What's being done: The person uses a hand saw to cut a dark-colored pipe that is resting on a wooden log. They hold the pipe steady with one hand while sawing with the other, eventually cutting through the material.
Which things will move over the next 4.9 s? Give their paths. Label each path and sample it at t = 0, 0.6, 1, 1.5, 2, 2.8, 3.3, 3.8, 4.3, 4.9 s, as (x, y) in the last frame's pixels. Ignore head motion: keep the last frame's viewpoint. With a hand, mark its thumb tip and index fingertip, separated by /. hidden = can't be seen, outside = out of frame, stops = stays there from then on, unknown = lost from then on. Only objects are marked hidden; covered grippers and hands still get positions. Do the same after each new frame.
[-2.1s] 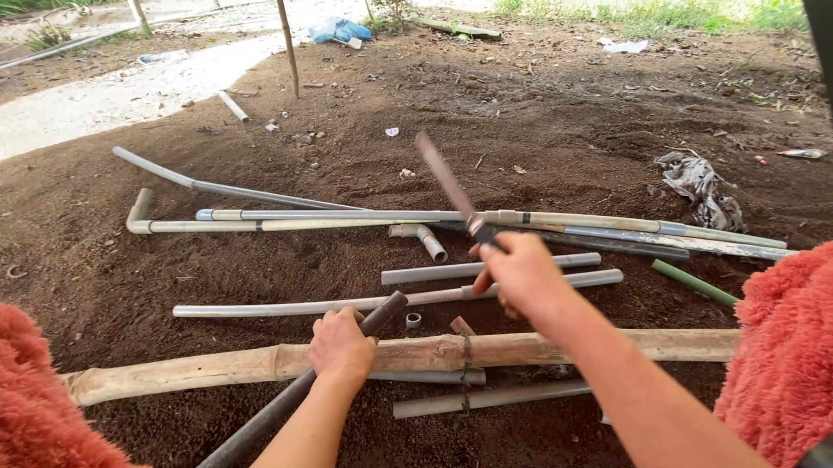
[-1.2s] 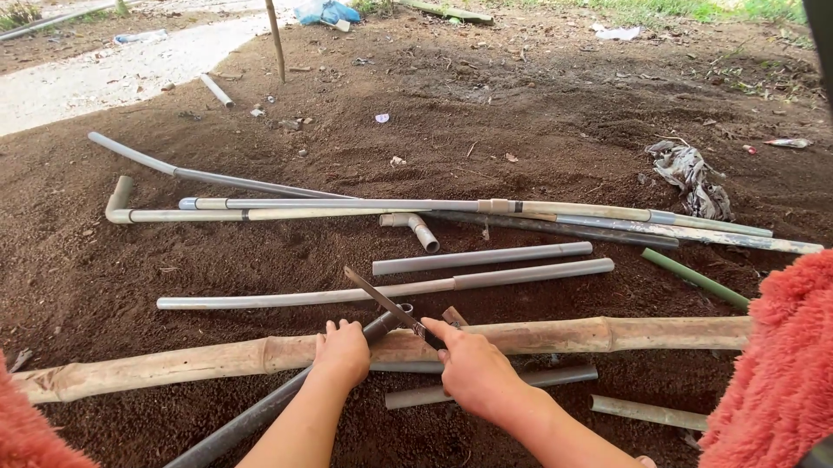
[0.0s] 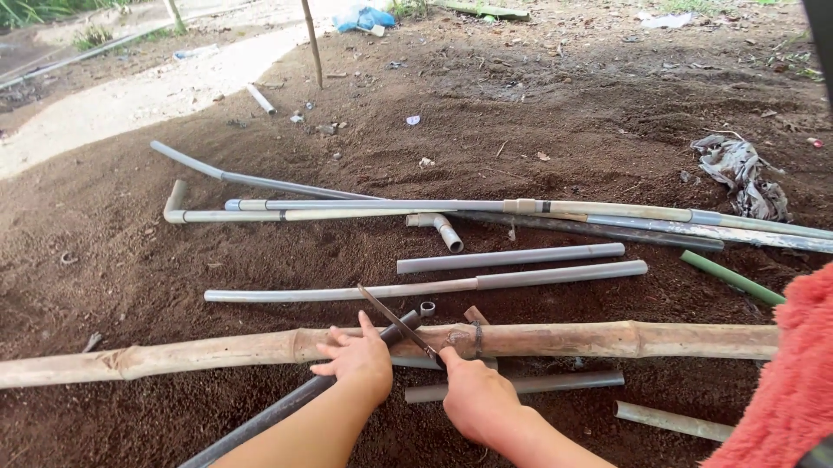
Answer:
hand saw with black handle: (416, 339) (416, 339) (417, 326) (411, 339) (418, 333) (423, 344) (411, 327) (410, 325) (414, 325) (398, 306)
long dark gray pipe: (286, 404) (284, 407) (282, 413) (280, 404) (289, 390) (305, 386) stops
left hand: (366, 362)/(359, 313) (366, 361)/(372, 316) (363, 371)/(377, 317) (353, 355)/(342, 328) (396, 357)/(366, 325) (386, 327)/(371, 324) (384, 332)/(369, 324) (382, 334)/(369, 321) (383, 330)/(369, 319) (386, 328)/(369, 318)
right hand: (467, 387)/(445, 363) (466, 391)/(446, 380) (471, 388)/(430, 330) (475, 394)/(423, 339) (478, 403)/(436, 339) (479, 420)/(442, 357) (465, 395)/(432, 329) (460, 390)/(431, 329) (461, 389)/(433, 332) (436, 357)/(413, 311)

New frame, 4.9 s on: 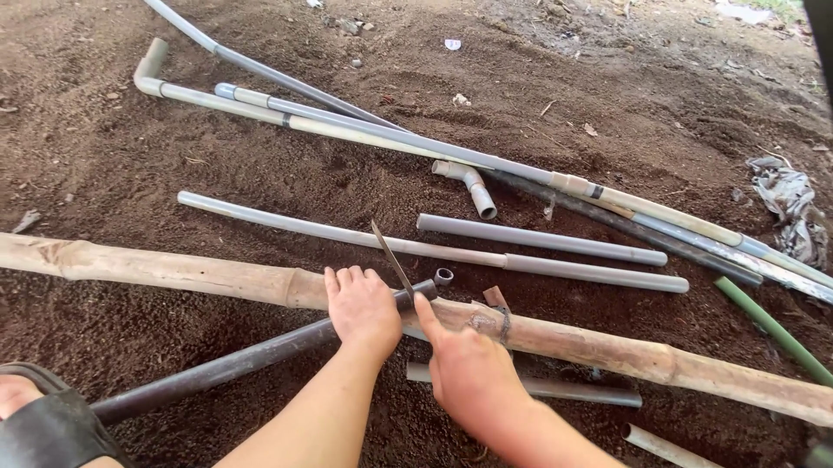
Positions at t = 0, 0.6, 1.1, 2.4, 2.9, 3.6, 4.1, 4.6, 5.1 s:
hand saw with black handle: (409, 286) (413, 291) (414, 298) (415, 307) (415, 318) (418, 308) (442, 290) (460, 317) (449, 299)
long dark gray pipe: (267, 352) (271, 351) (267, 348) (268, 351) (263, 362) (261, 347) (280, 366) (284, 362) (282, 359)
left hand: (380, 302)/(361, 286) (383, 302)/(366, 288) (377, 299)/(365, 289) (379, 307)/(363, 292) (346, 331)/(345, 290) (362, 313)/(346, 288) (390, 331)/(367, 282) (393, 318)/(364, 285) (394, 313)/(361, 286)
right hand: (445, 357)/(425, 295) (457, 364)/(430, 294) (465, 383)/(435, 307) (463, 396)/(432, 315) (467, 402)/(434, 326) (462, 394)/(434, 314) (486, 354)/(455, 299) (522, 400)/(484, 330) (501, 361)/(467, 307)

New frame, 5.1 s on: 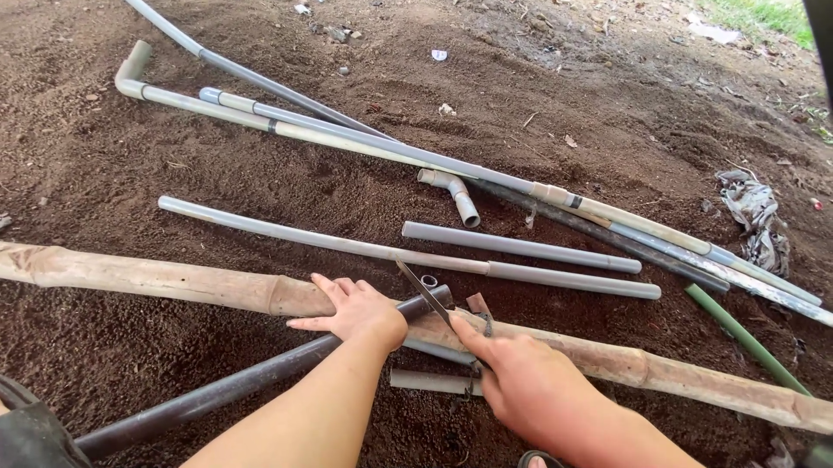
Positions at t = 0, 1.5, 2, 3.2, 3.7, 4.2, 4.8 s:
hand saw with black handle: (441, 313) (440, 308) (440, 309) (439, 311) (450, 323) (441, 313) (434, 297)
right hand: (492, 376)/(459, 321) (491, 379)/(458, 316) (493, 381)/(458, 315) (487, 389)/(463, 323) (494, 406)/(479, 340) (488, 393)/(463, 325) (483, 357)/(448, 306)

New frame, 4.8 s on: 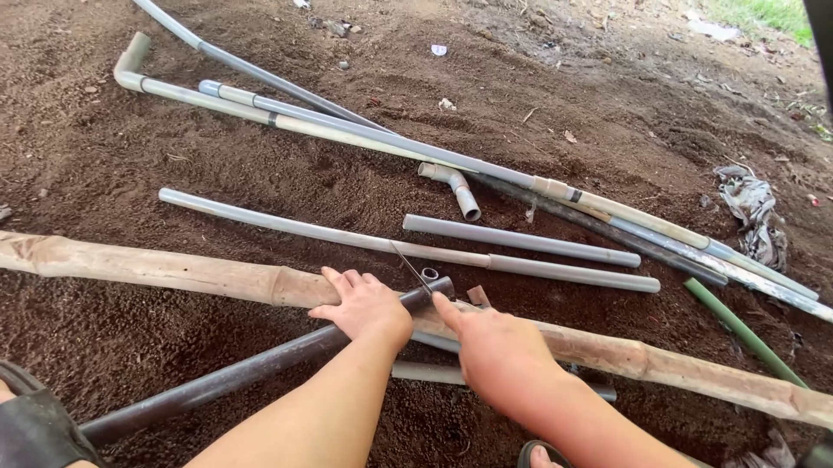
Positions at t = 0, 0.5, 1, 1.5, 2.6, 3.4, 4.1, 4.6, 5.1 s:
hand saw with black handle: (428, 289) (428, 279) (433, 286) (434, 284) (464, 276) (464, 332) (437, 298) (437, 298) (428, 291)
left hand: (387, 310)/(356, 286) (373, 291)/(368, 279) (387, 313)/(359, 286) (389, 314)/(358, 284) (389, 311)/(358, 286) (386, 311)/(359, 288) stops
right hand: (478, 348)/(443, 297) (463, 312)/(441, 301) (484, 329)/(458, 319) (485, 323)/(464, 326) (493, 345)/(494, 350) (510, 396)/(515, 396) (477, 356)/(473, 350) (467, 349)/(477, 354) (455, 343)/(463, 345)

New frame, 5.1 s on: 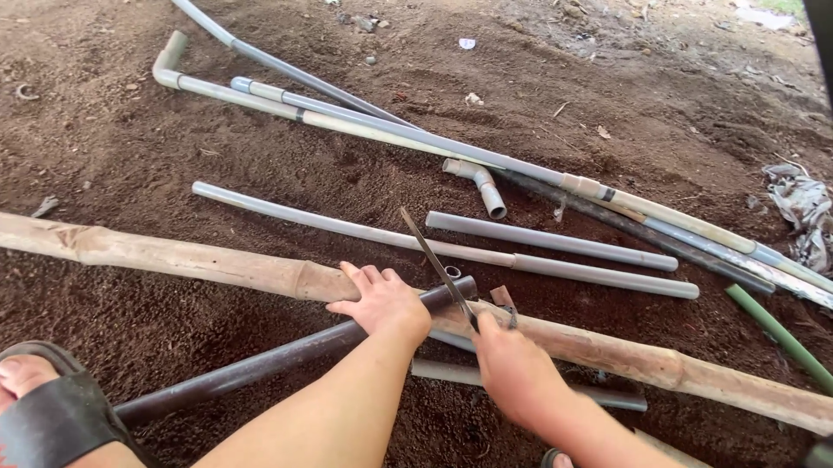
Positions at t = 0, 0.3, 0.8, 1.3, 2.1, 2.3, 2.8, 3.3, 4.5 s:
hand saw with black handle: (453, 289) (451, 289) (450, 283) (455, 286) (478, 319) (460, 288) (457, 285) (462, 292) (436, 321)
left hand: (408, 313)/(377, 282) (406, 309)/(377, 284) (408, 307)/(382, 284) (411, 308)/(385, 284) (409, 302)/(387, 282) (417, 308)/(388, 283) (414, 307)/(389, 284) (409, 319)/(389, 284) (362, 329)/(363, 303)
right hand: (479, 341)/(487, 343) (479, 342)/(484, 338) (475, 330)/(479, 327) (476, 333)/(483, 331) (509, 382)/(512, 370) (484, 337)/(494, 338) (490, 338)/(487, 329) (492, 347)/(494, 343) (451, 378)/(460, 381)

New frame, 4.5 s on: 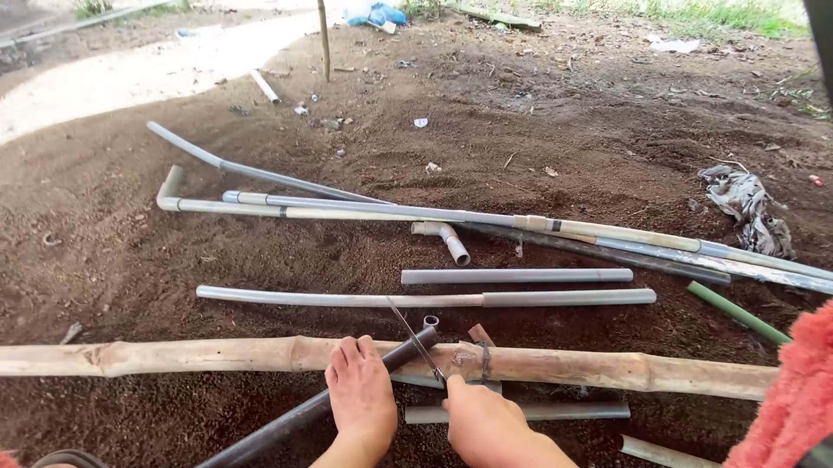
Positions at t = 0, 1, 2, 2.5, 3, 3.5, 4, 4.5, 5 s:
hand saw with black handle: (428, 358) (511, 213) (454, 208) (450, 202) (482, 231) (448, 223) (466, 223) (480, 222) (480, 237)
long dark gray pipe: (306, 412) (299, 327) (298, 384) (296, 392) (294, 385) stops
left hand: (367, 379)/(364, 354) (393, 315)/(401, 282) (435, 277)/(430, 320) (431, 279)/(421, 324) (447, 290)/(440, 307) (461, 322)/(444, 286) (442, 271)/(438, 292) (433, 316)/(422, 288) (453, 348)/(439, 327)
right hand: (449, 409)/(460, 411) (484, 225)/(487, 262) (451, 265)/(460, 287) (445, 274)/(455, 290) (458, 265)/(470, 290) (455, 251)/(450, 291) (460, 250)/(462, 280) (457, 252)/(478, 272) (459, 271)/(474, 282)

